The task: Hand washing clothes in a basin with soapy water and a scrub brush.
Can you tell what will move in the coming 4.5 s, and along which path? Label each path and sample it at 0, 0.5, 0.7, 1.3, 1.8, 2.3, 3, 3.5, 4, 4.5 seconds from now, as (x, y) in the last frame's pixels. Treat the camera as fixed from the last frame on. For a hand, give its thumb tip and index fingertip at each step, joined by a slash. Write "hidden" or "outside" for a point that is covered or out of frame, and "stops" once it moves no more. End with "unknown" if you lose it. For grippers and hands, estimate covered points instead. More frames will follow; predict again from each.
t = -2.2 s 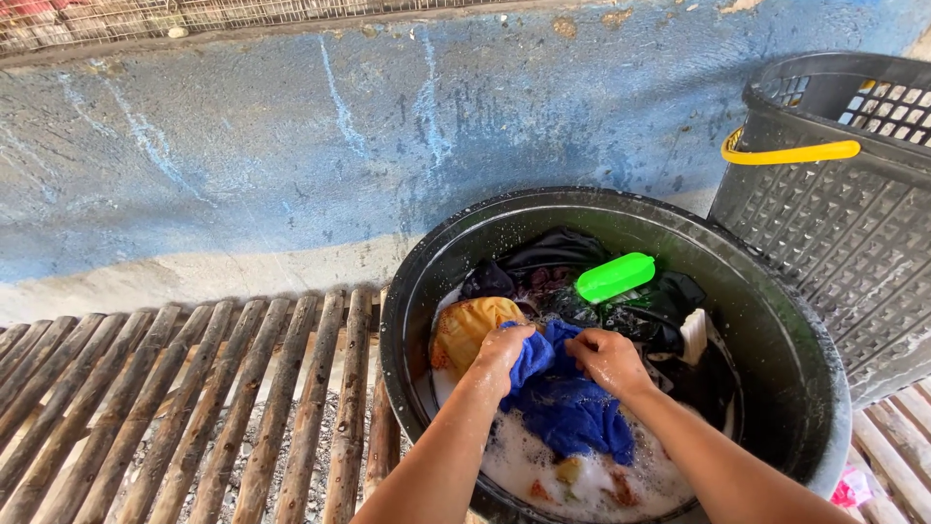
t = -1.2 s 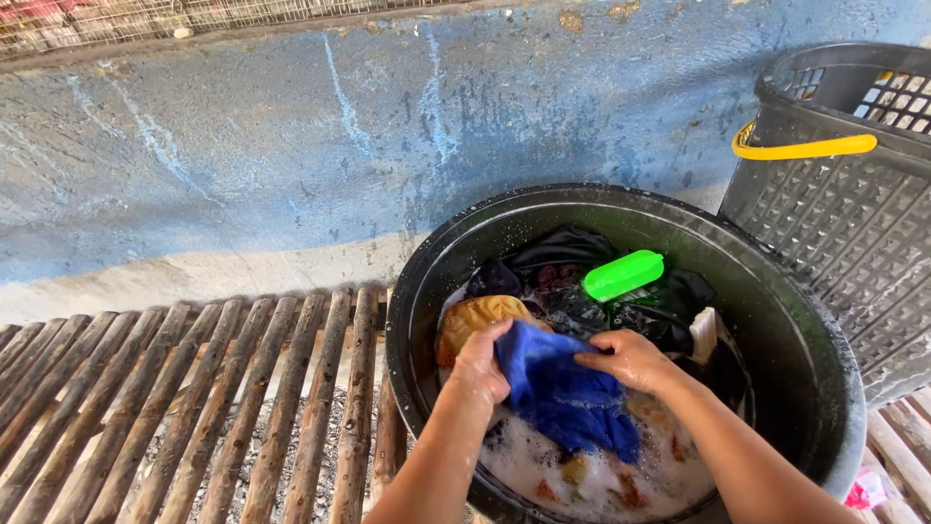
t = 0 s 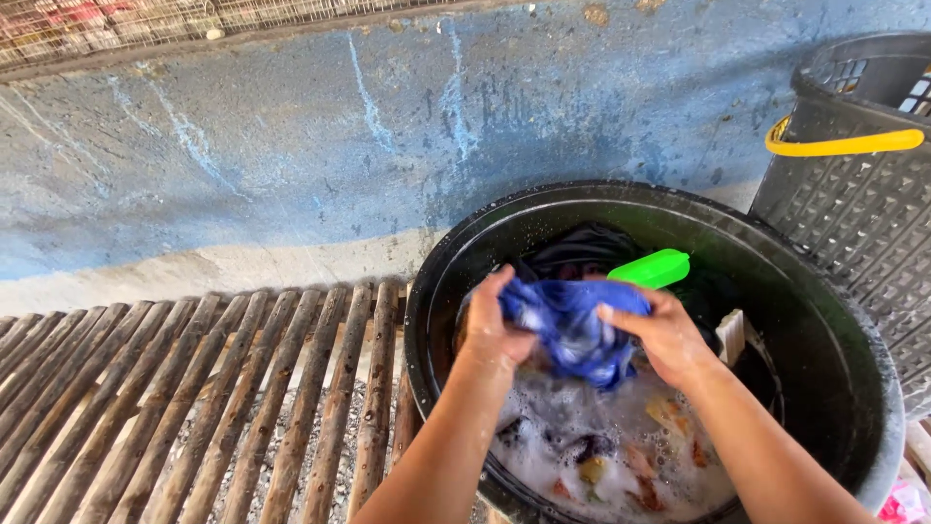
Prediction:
blue garment: (577, 326) (605, 366) (591, 375) (586, 412) (622, 236) (604, 404) (601, 285) (649, 291) (585, 280) (607, 345)
left hand: (521, 265)/(541, 270) (591, 292)/(599, 305) (552, 352)/(544, 341) (555, 393)/(543, 392) (567, 320)/(575, 331) (598, 422)/(594, 397) (599, 373)/(585, 339) (636, 230)/(655, 217) (561, 277)/(598, 287) (613, 303)/(612, 295)
right hand: (587, 331)/(586, 309) (605, 302)/(616, 292) (584, 330)/(590, 316) (592, 408)/(591, 408) (707, 45)/(651, 84) (585, 378)/(590, 384) (647, 165)/(617, 185) (617, 330)/(644, 276) (600, 284)/(600, 243) (629, 321)/(581, 337)

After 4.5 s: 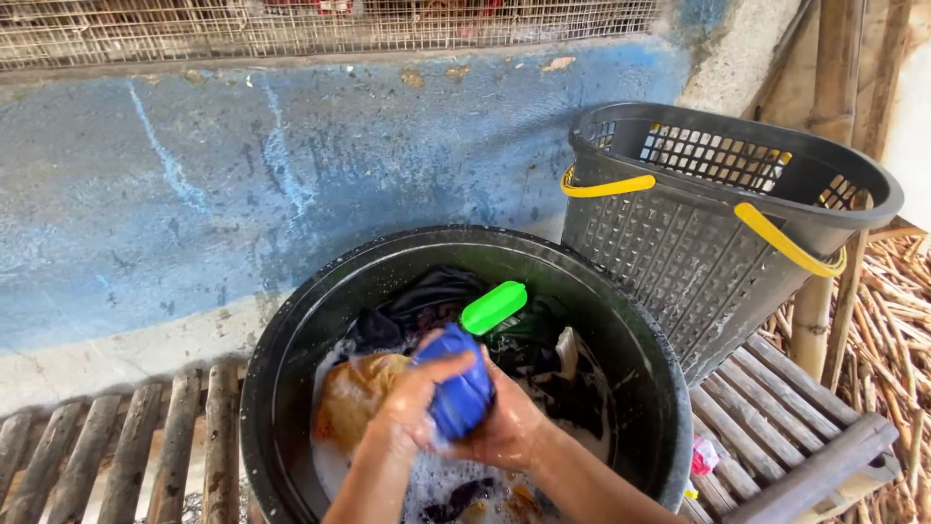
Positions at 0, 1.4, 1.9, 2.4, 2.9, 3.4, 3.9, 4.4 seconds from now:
blue garment: (458, 383) (458, 402) (461, 433) (421, 399) (616, 161) hidden hidden hidden
white soap bar: (567, 352) (567, 352) (567, 352) (567, 352) (567, 352) (567, 352) (543, 334) hidden
left hand: (456, 343)/(454, 335) (441, 372)/(450, 362) (461, 368)/(463, 359) (418, 351)/(418, 361) (415, 337)/(446, 356) (433, 354)/(443, 370) (401, 353)/(417, 361) (408, 365)/(419, 373)
right hand: (473, 356)/(434, 382) (469, 338)/(443, 346) (439, 423)/(429, 440) (414, 434)/(433, 398) (616, 177)/(588, 171) (563, 295)/(565, 282) (529, 355)/(551, 328) (454, 408)/(451, 399)

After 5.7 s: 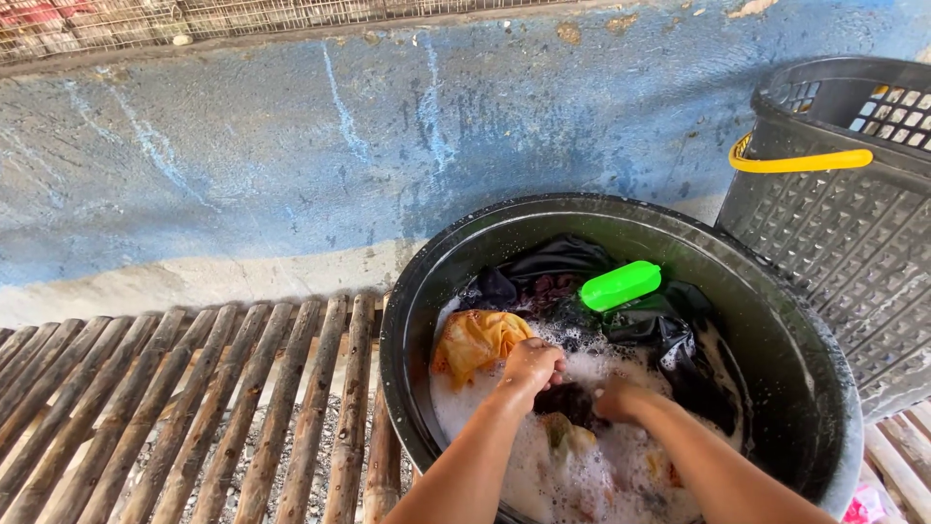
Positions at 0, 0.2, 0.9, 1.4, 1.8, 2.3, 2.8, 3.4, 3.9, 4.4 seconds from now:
orange patterned garment: (480, 342) (480, 342) (480, 342) (480, 342) (537, 358) (576, 270) (548, 355) (604, 345) (613, 266) (570, 373)
white soap bar: hidden hidden hidden hidden (630, 370) (660, 216) hidden hidden (700, 267) hidden
left hand: (559, 352)/(560, 358) (563, 350)/(563, 357) (568, 353)/(568, 363) (569, 358)/(569, 366) (553, 346)/(553, 347) (518, 315)/(549, 334) (534, 325)/(558, 326) (642, 306)/(655, 321) (508, 279)/(535, 303) (562, 327)/(595, 326)
right hand: (592, 400)/(586, 389) (576, 438)/(559, 410) (582, 440)/(569, 416) (584, 430)/(574, 412) (594, 341)/(574, 340) (629, 180)/(601, 181) (541, 313)/(549, 313) (598, 325)/(577, 331) (692, 224)/(666, 215) (557, 327)/(566, 326)

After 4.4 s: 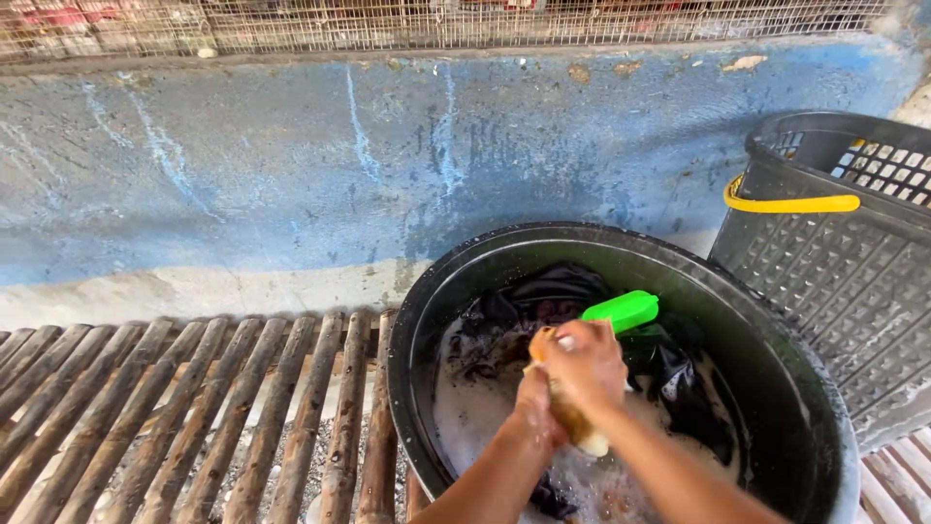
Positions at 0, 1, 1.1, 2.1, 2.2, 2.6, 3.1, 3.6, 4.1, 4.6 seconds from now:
orange patterned garment: (564, 393) (541, 416) (560, 420) (535, 354) (539, 390) (523, 359) (632, 354) (573, 372) (574, 393) (549, 380)
left hand: (549, 348)/(581, 347) (534, 353)/(551, 352) (556, 358)/(575, 358) (523, 350)/(541, 342) (530, 350)/(550, 350) (519, 355)/(527, 343) (597, 297)/(613, 295) (523, 343)/(560, 331) (555, 345)/(594, 354) (522, 349)/(535, 356)
right hand: (545, 348)/(553, 347) (534, 362)/(535, 352) (559, 352)/(556, 348) (513, 369)/(531, 343) (536, 344)/(547, 333) (525, 360)/(527, 355) (632, 310)/(607, 319) (517, 366)/(527, 358) (575, 348)/(561, 359) (576, 358)/(550, 364)

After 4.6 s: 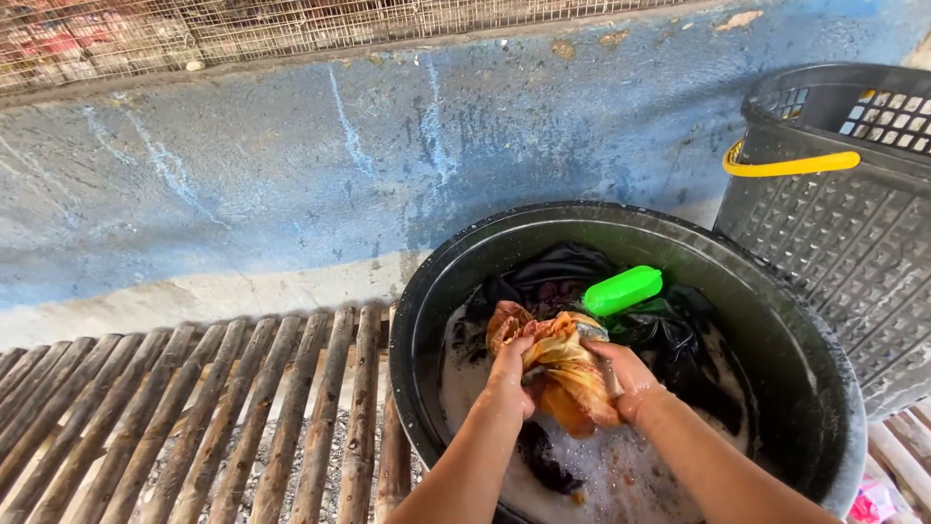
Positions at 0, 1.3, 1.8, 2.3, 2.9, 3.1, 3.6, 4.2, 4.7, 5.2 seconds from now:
orange patterned garment: (560, 364) (595, 373) (546, 371) (558, 376) (633, 272) (610, 300) (594, 334) (598, 337) (596, 337) (584, 338)
white soap bar: (612, 381) hidden hidden hidden (578, 377) (596, 377) (638, 377) (642, 384) stops
left hand: (530, 335)/(545, 341) (570, 360)/(566, 355) (553, 322)/(579, 346) (543, 342)/(568, 343) (591, 209)/(636, 214) (555, 234)/(514, 232) (474, 207)/(540, 221) (469, 210)/(533, 216) (519, 282)/(507, 318) (511, 333)/(500, 340)
right hand: (584, 340)/(559, 348) (616, 328)/(582, 318) (570, 354)/(559, 353) (551, 325)/(549, 331) (613, 332)/(568, 337) (686, 282)/(621, 272) (666, 312)/(626, 312) (661, 334)/(639, 342) (654, 334)/(637, 341) (645, 336)/(630, 338)

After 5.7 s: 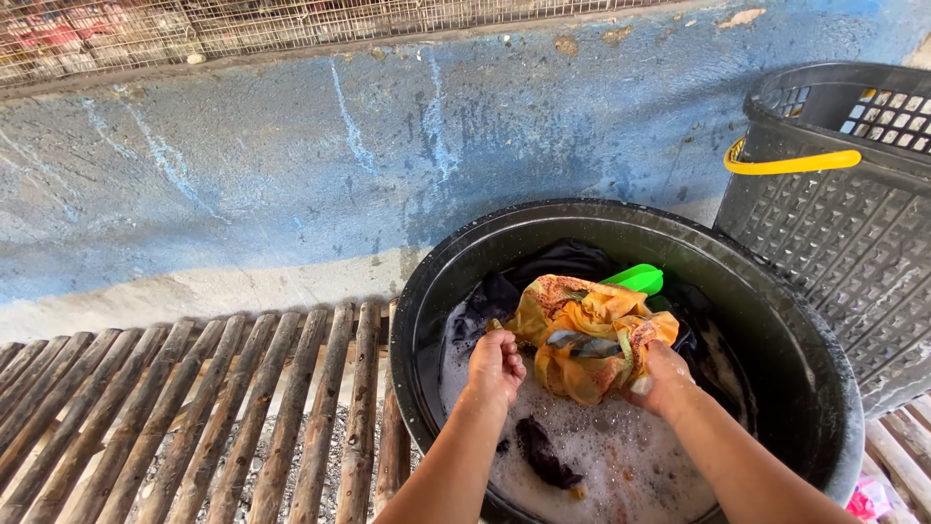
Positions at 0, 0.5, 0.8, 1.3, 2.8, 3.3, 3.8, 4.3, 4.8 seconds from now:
orange patterned garment: (586, 336) (585, 336) (584, 337) (583, 337) (555, 380) (548, 381) (547, 379) (553, 387) (564, 368)
left hand: (511, 335)/(505, 339) (513, 341)/(513, 338) (515, 339)/(511, 337) (514, 340)/(512, 337) (563, 355)/(582, 372) (539, 344)/(561, 355) (537, 345)/(561, 356) (541, 344)/(562, 356) (566, 316)/(581, 329)
right hand: (644, 333)/(630, 335) (651, 337)/(632, 339) (647, 336)/(631, 338) (628, 342)/(627, 333) (559, 357)/(548, 360) (550, 361)/(541, 366) (551, 346)/(533, 350) (609, 394)/(581, 391) (561, 334)/(535, 329)

